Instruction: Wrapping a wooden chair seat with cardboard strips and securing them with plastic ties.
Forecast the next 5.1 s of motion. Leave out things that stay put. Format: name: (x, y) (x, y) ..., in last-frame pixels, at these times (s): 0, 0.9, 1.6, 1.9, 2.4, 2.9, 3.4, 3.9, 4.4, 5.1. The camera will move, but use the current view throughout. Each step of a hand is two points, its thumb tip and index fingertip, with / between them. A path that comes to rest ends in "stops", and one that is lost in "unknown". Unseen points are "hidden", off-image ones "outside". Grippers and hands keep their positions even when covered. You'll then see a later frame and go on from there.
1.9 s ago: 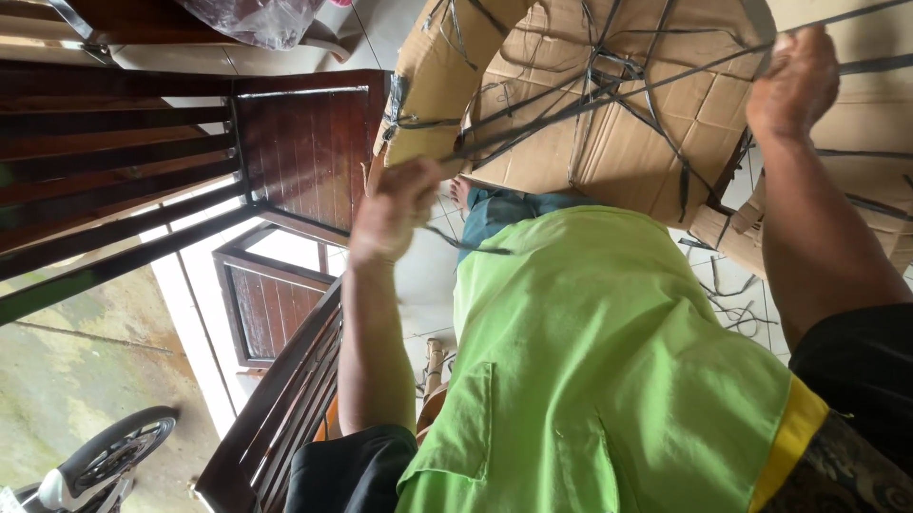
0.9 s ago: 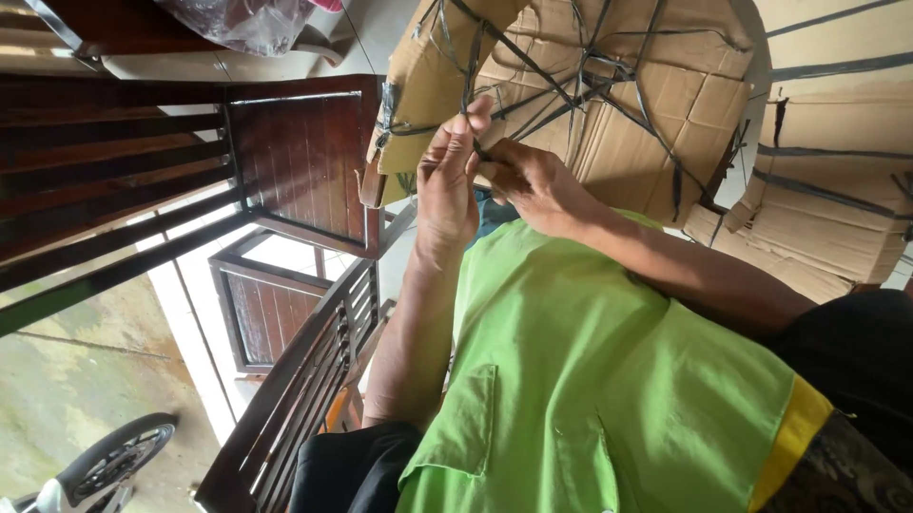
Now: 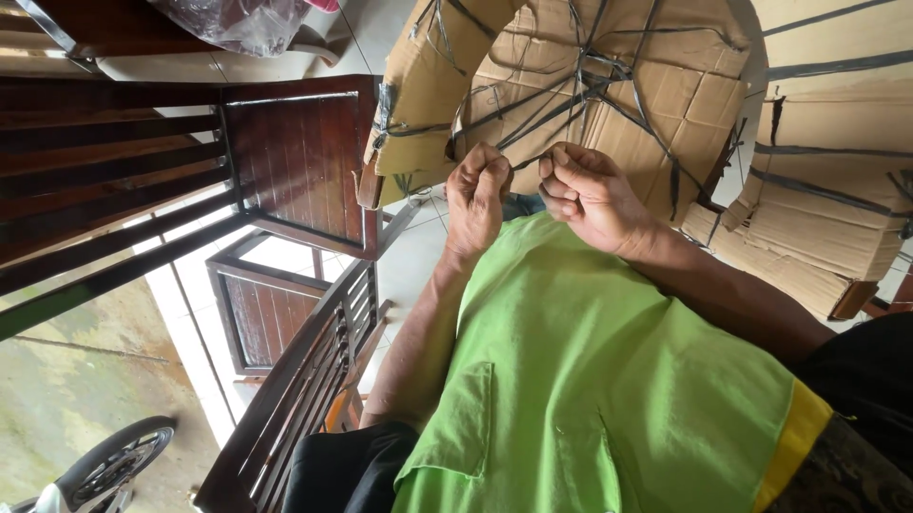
left hand: (502, 161)/(509, 181) (536, 177)/(528, 186) (537, 173)/(535, 179) (531, 186)/(524, 183) (539, 179)/(530, 179) (532, 172)/(530, 170) (525, 165)/(520, 162) (538, 172)/(533, 163) (540, 170)/(535, 169) (531, 173)/(533, 169)
right hand: (556, 151)/(544, 170) (535, 191)/(522, 169) (534, 172)/(532, 171) (532, 174)/(519, 174) (530, 166)/(518, 160) (530, 160)/(533, 149) (534, 160)/(516, 144) (536, 143)/(537, 139) (534, 143)/(540, 142) (528, 147)/(534, 150)

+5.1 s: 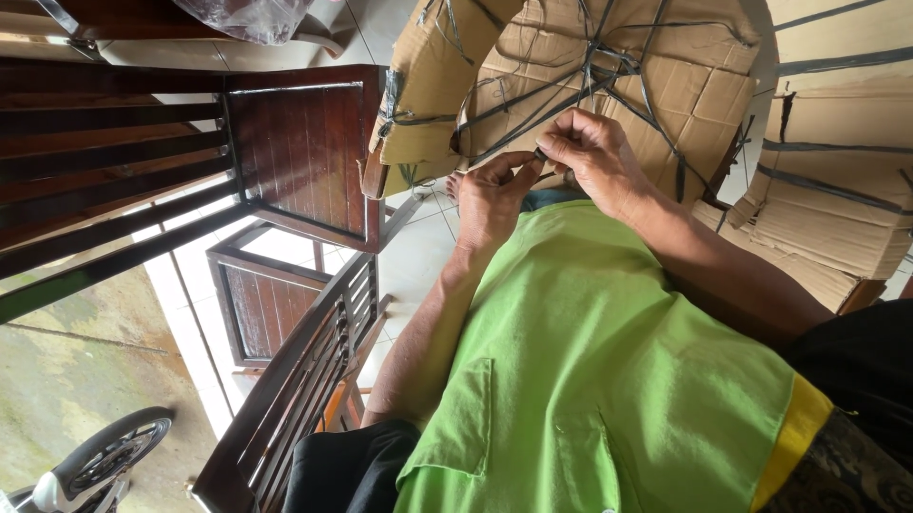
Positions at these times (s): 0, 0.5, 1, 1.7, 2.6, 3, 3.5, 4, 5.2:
black plastic tie: (539, 154) (541, 156) (542, 146) (546, 156) (513, 129) (541, 98) (444, 66) (442, 45) (420, 62)
left hand: (538, 165)/(540, 161) (535, 168)/(541, 160) (539, 151)/(544, 149) (546, 166)/(551, 170) (462, 109)/(477, 110) (339, 64)/(354, 68) (449, 115)/(440, 114) (436, 75)/(446, 69) (417, 66)/(428, 63)
right hand: (536, 139)/(541, 142) (536, 144)/(543, 146) (523, 173)/(521, 155) (544, 129)/(556, 150) (543, 153)/(529, 168) (555, 124)/(551, 127) (479, 98)/(478, 105) (492, 93)/(486, 104) (414, 85)/(430, 90)

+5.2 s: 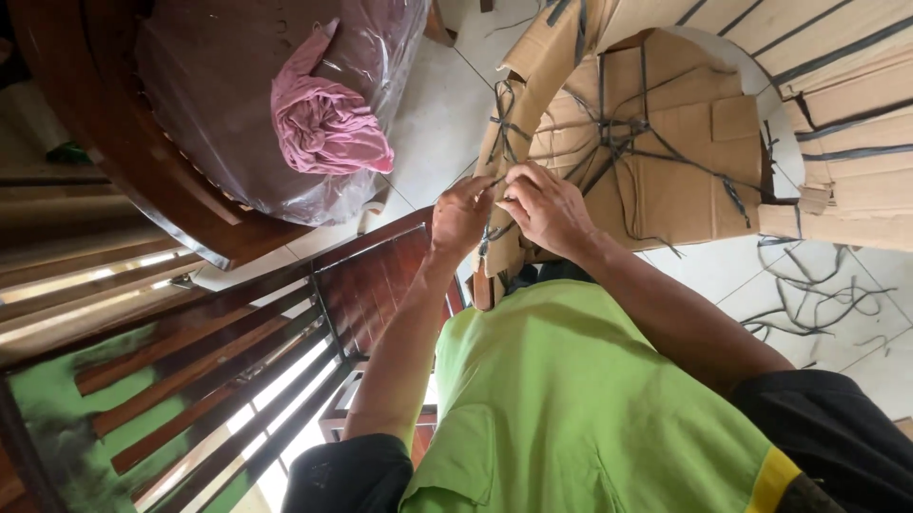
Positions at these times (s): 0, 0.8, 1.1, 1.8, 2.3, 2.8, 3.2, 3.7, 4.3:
black plastic tie: (496, 182) (493, 184) (490, 171) (500, 174) (482, 180) (503, 185) (516, 189) stops
left hand: (493, 186)/(500, 181) (486, 187)/(492, 182) (494, 191)/(494, 180) (472, 181)/(477, 186) (470, 186)/(473, 185) (469, 187)/(474, 187) (482, 177)/(491, 179) (481, 177)/(489, 178) (503, 185)/(504, 178)
right hand: (499, 199)/(514, 198) (493, 189)/(496, 185) (500, 188)/(502, 187) (526, 175)/(529, 180) (501, 196)/(509, 204) (541, 195)/(551, 201) (546, 203)/(553, 208) (551, 185)/(562, 192) (543, 184)/(548, 190)

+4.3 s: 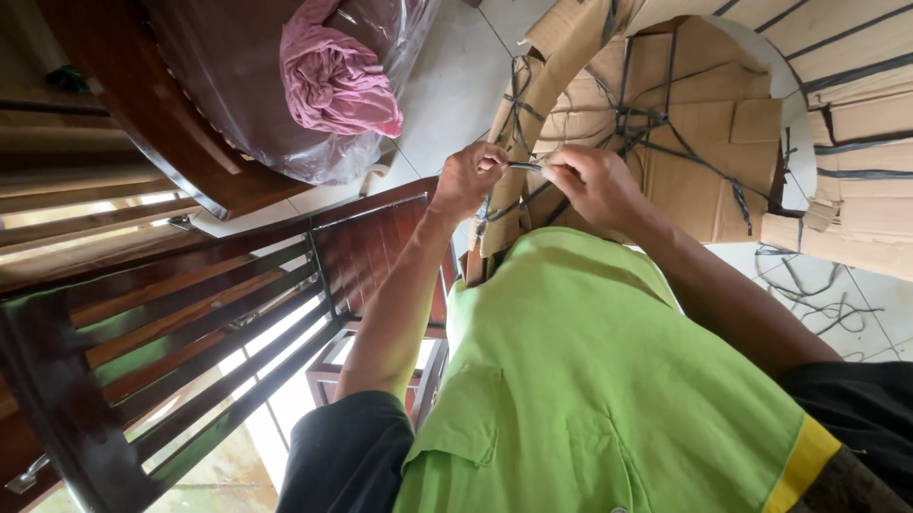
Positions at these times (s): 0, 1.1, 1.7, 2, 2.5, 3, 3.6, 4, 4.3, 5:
black plastic tie: (522, 165) (497, 150) (510, 163) (495, 162) (515, 164) (516, 160) (515, 166) (512, 163) (507, 162) (518, 157)
left hand: (507, 165)/(508, 157) (503, 161)/(504, 159) (483, 156)/(468, 138) (485, 155)/(472, 135) (492, 166)/(489, 154) (494, 165)/(489, 154) (488, 153)/(478, 137) (487, 156)/(477, 139) (488, 158)/(482, 147) (502, 149)/(498, 136)
right hand: (546, 169)/(550, 176) (501, 159)/(499, 147) (536, 157)/(531, 169) (495, 159)/(493, 171) (536, 157)/(530, 171) (542, 145)/(535, 161) (511, 172)/(512, 180) (502, 174)/(512, 162) (519, 160)/(515, 152) (535, 156)/(538, 154)

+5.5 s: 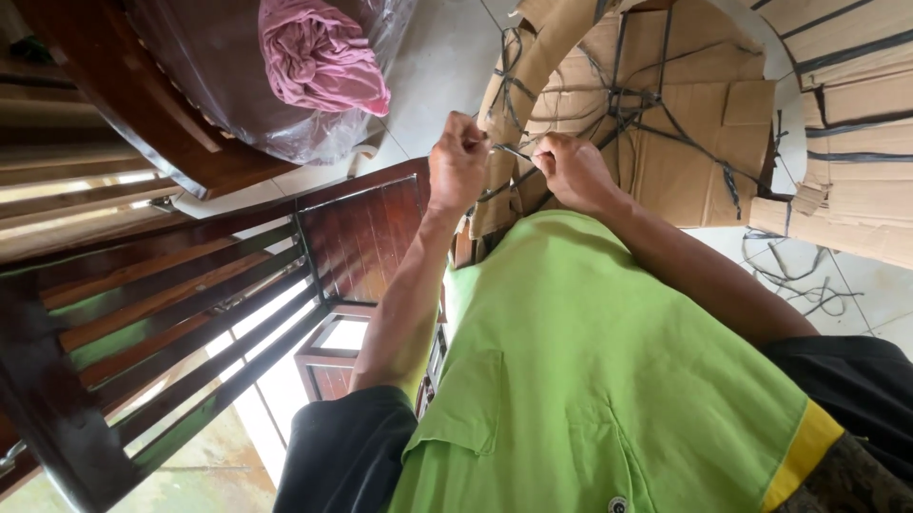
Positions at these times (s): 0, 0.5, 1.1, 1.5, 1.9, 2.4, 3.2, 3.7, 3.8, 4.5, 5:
black plastic tie: (511, 150) (504, 141) (507, 145) (499, 141) (491, 129) (487, 128) (481, 126) (478, 126) (479, 126) (490, 138) (491, 137)
left hand: (485, 146)/(479, 141) (475, 146)/(474, 131) (488, 131)/(491, 137) (499, 152)/(499, 140) (497, 146)/(493, 141) (493, 134)/(488, 129) (484, 141)/(468, 100) (487, 143)/(463, 101) (479, 138)/(468, 98) (489, 152)/(486, 142) (482, 149)/(481, 152)
right hand: (537, 162)/(537, 161) (532, 136)/(532, 143) (535, 153)/(536, 150) (508, 144)/(505, 144) (495, 132)/(493, 131) (497, 132)/(501, 132) (491, 135)/(491, 128) (490, 141)/(489, 136) (490, 141)/(489, 137) (495, 147)/(490, 149) (494, 142)/(495, 139)

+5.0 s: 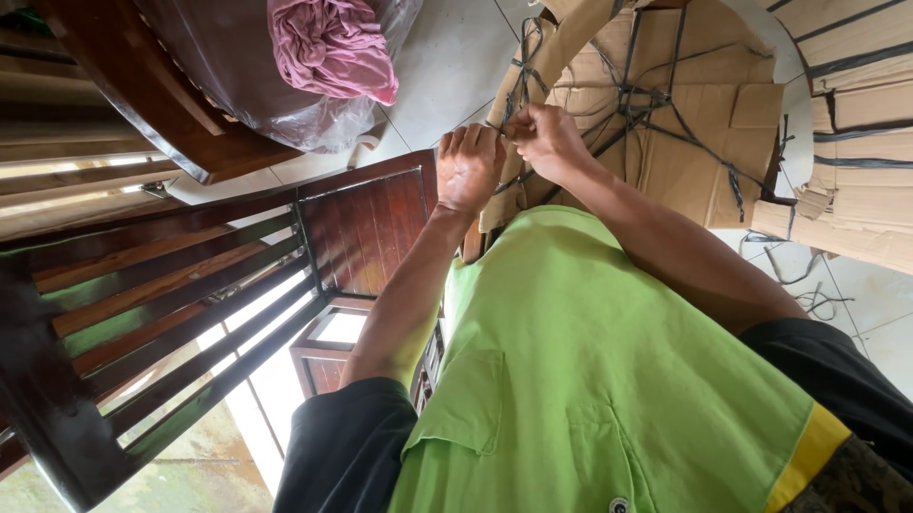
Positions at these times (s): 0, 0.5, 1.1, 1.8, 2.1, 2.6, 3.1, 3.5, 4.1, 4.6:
black plastic tie: (504, 128) (508, 137) (527, 83) stops
black plastic tie: (638, 154) (638, 154) (638, 154) (638, 154) (638, 154) (638, 154) (633, 124) (633, 125) (654, 135) (722, 109)
left hand: (494, 140)/(493, 144) (482, 142)/(476, 133) (456, 278)/(460, 278) (481, 274)/(482, 265) (478, 276)/(479, 270) (482, 297)/(481, 294) (515, 325)/(513, 324) (548, 334)/(543, 331) (634, 165)/(629, 165) (724, 154)/(726, 142)
right hand: (506, 133)/(507, 131) (537, 137)/(540, 134) (651, 263)/(647, 255) (650, 254)/(648, 254) (640, 275)/(639, 275) (659, 247)/(658, 248) (621, 144)/(620, 130) (625, 133)/(621, 121) (677, 194)/(650, 176) (760, 124)/(723, 117)

